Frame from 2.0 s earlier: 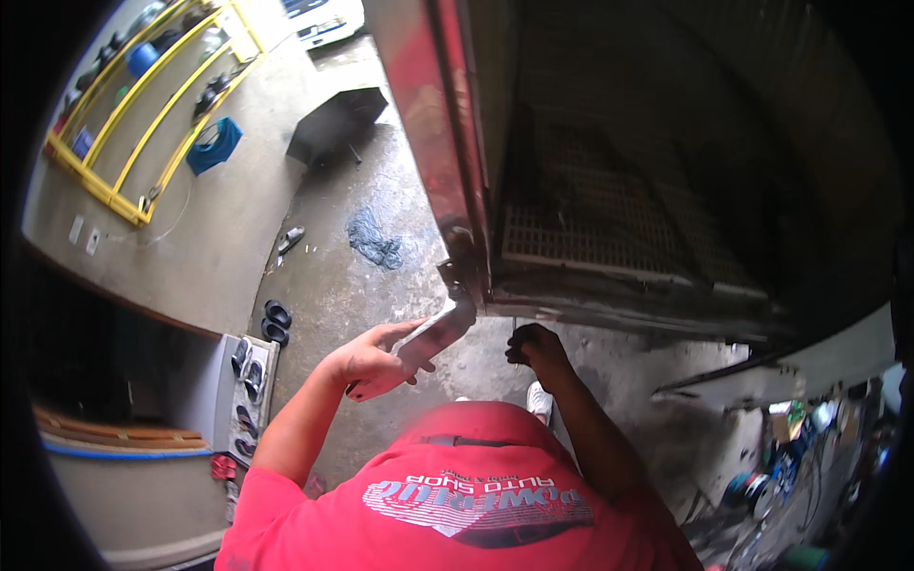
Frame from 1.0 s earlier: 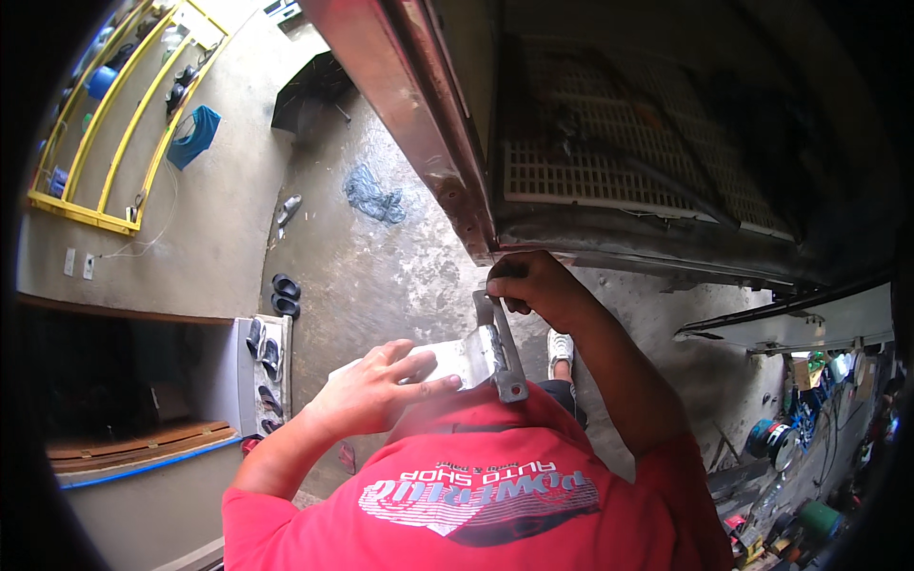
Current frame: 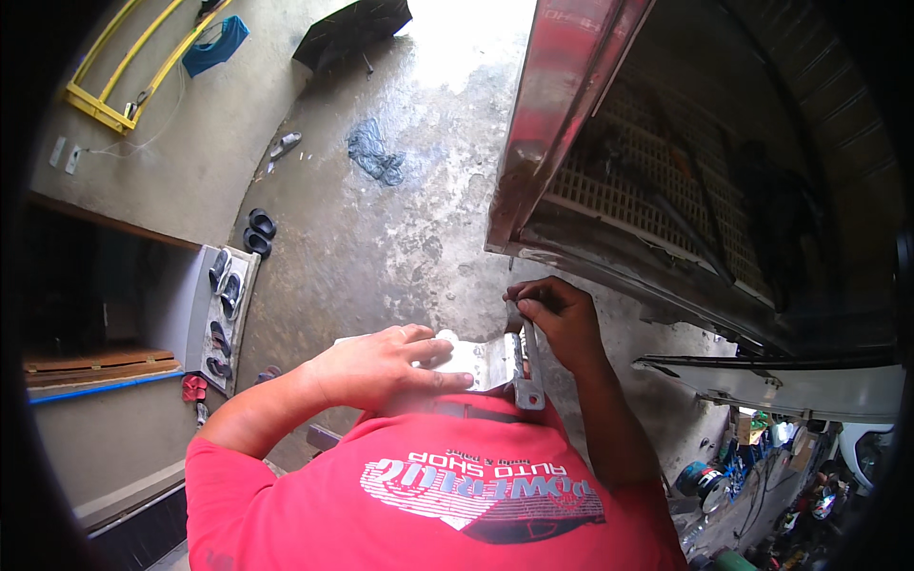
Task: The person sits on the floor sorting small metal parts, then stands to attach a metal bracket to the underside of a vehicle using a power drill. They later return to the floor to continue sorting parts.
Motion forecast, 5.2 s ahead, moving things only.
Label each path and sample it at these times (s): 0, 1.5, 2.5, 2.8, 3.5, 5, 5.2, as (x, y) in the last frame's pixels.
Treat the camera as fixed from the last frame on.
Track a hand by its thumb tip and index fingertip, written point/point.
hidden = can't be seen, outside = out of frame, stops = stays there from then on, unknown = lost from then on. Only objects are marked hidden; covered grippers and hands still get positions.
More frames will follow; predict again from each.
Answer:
silver metal hinge bracket: (471, 364) (458, 298) (478, 317) (477, 293) (475, 273) (459, 255) (459, 253)
long dark bolt: (510, 298) (499, 281) hidden hidden hidden hidden hidden
left hand: (418, 396)/(472, 383) (461, 278)/(494, 262) (490, 308)/(502, 264) (494, 281)/(495, 243) (471, 300)/(482, 232) (438, 277)/(467, 254) (438, 274)/(469, 255)
right hand: (524, 305)/(520, 298) (507, 304)/(502, 294) (516, 286)/(502, 285) (505, 266)/(499, 256) (502, 230)/(490, 230) (508, 246)/(502, 237) (505, 243)/(499, 237)

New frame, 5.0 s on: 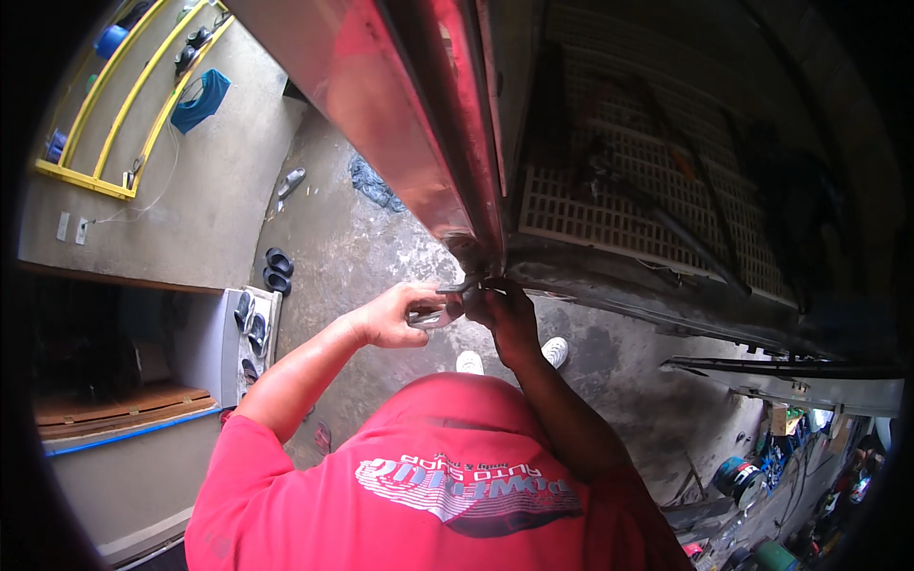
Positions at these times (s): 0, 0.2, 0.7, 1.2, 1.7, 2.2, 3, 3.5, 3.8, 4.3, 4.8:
right hand: (491, 292)/(486, 282) (487, 292)/(482, 283) (489, 296)/(480, 282) (494, 293)/(472, 298) (492, 295)/(473, 303) (486, 294)/(474, 309) (487, 289)/(475, 304) (485, 285)/(469, 302) (485, 289)/(471, 303) stops

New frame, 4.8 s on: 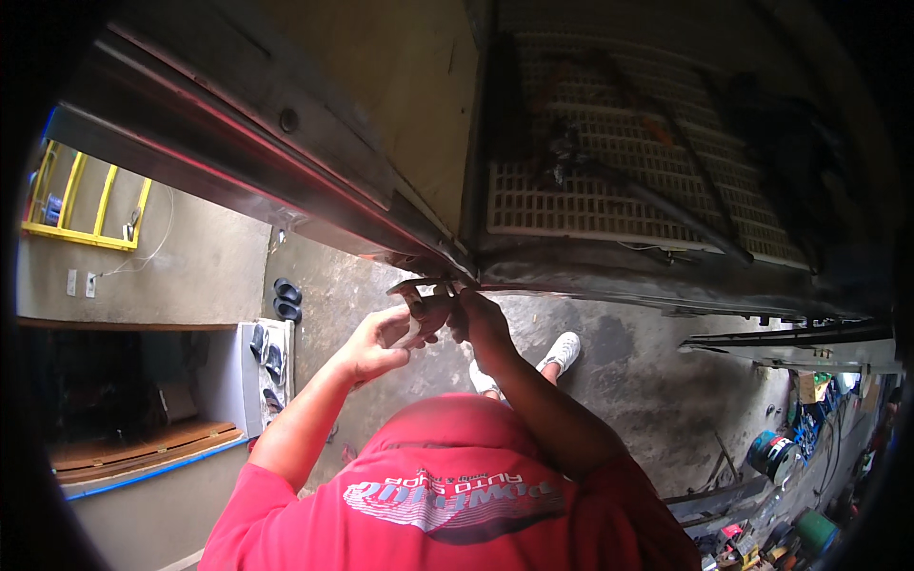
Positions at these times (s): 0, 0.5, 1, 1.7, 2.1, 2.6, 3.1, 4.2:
silver metal hinge bracket: (424, 313) (423, 312) (415, 311) (415, 309) (423, 310) (427, 324) (425, 329) (404, 398)
left hand: (403, 357)/(432, 320) (401, 353)/(423, 323) (396, 351)/(427, 319) (394, 349)/(419, 313) (398, 350)/(428, 315) (408, 362)/(425, 333) (411, 367)/(426, 335) (394, 415)/(429, 387)
right hand: (465, 289)/(454, 312) (462, 285)/(451, 314) (454, 288)/(449, 306) (458, 284)/(448, 297) (460, 288)/(453, 305) (463, 294)/(459, 295) (464, 296)/(455, 297) (457, 367)/(446, 336)

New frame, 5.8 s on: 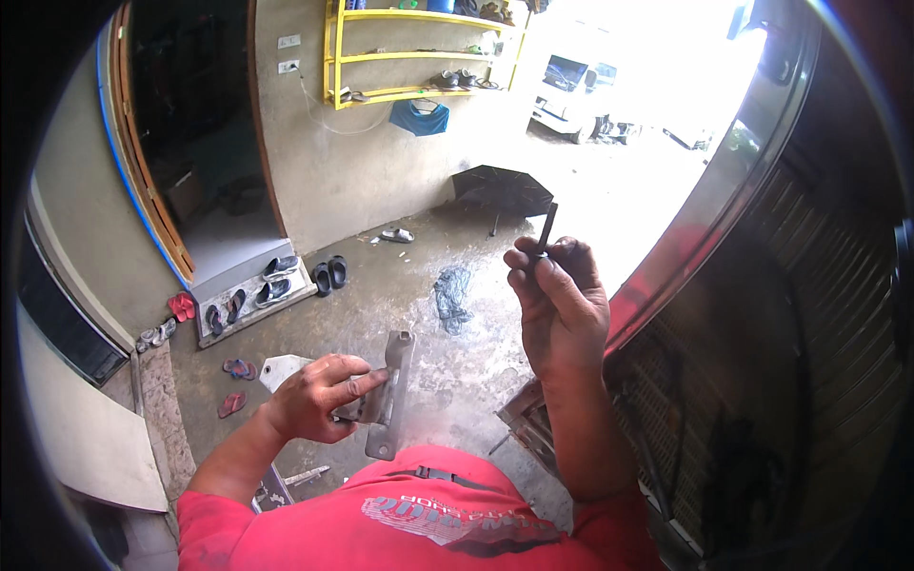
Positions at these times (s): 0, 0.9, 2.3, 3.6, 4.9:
silver metal hinge bracket: (354, 393) (373, 391) (480, 424) (648, 407) (644, 399)
long dark bolt: (547, 231) (488, 396) hidden hidden hidden
left hand: (351, 420)/(386, 378) (354, 413)/(400, 383) (458, 434)/(515, 426) (641, 426)/(675, 418) (653, 434)/(636, 444)
right hand: (548, 265)/(560, 246) (495, 418)/(495, 367) (573, 480)/(561, 476) (681, 513)/(683, 510) (747, 537)/(756, 540)

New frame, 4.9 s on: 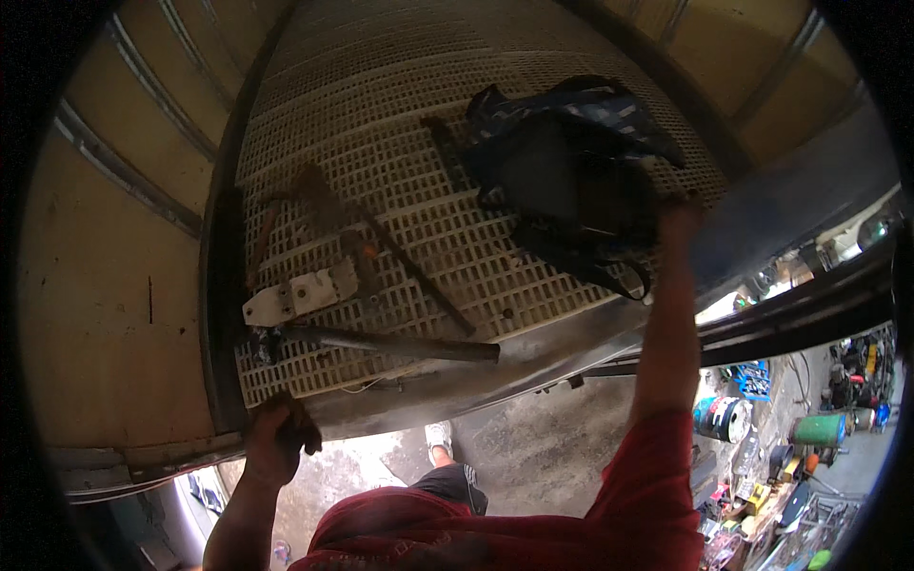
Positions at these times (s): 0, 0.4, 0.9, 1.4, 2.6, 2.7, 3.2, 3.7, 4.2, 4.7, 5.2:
cordless impact driver: hidden hidden hidden (482, 451) (296, 526) (294, 518) (291, 504) (288, 507) (291, 506) (296, 504) (288, 508)
left hand: (280, 404)/(290, 425) (281, 480)/(288, 481) (265, 498)/(270, 498) (251, 481)/(260, 480) (248, 479)/(258, 474) (249, 469)/(259, 462) (240, 459)/(250, 452) stops
right hand: (661, 199)/(680, 189) (666, 206)/(675, 199) (713, 219)/(724, 215) (451, 444)/(454, 422) (295, 534)/(286, 510) (291, 525)/(281, 501) (282, 506)/(276, 492) (277, 501)/(276, 490) (280, 505)/(278, 490) stops

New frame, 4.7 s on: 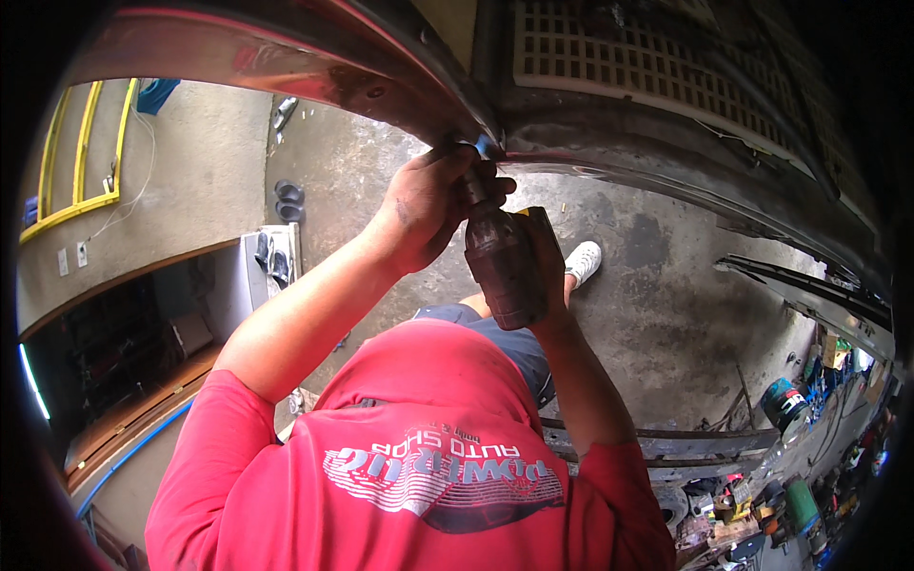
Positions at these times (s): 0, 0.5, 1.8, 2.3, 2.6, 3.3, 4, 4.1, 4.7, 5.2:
cordless impact driver: (503, 263) (502, 264) (499, 259) (500, 260) (501, 264) (526, 314) (828, 196) (842, 160) (823, 117) (861, 355)
left hand: (463, 147)/(484, 154) (466, 146)/(485, 155) (464, 148)/(483, 149) (465, 148)/(484, 150) (470, 150)/(489, 156) (482, 188)/(505, 198) (473, 215)/(501, 220) (502, 222)/(522, 221) (622, 215)/(614, 215) (847, 172)/(831, 164)
right hand: (478, 260)/(495, 225) (481, 262)/(504, 223) (472, 258)/(491, 218) (477, 254)/(502, 217) (480, 260)/(501, 223) (536, 287)/(520, 269) (821, 209)/(844, 173) (838, 176)/(854, 143) (835, 144)/(839, 116) (840, 327)/(855, 302)

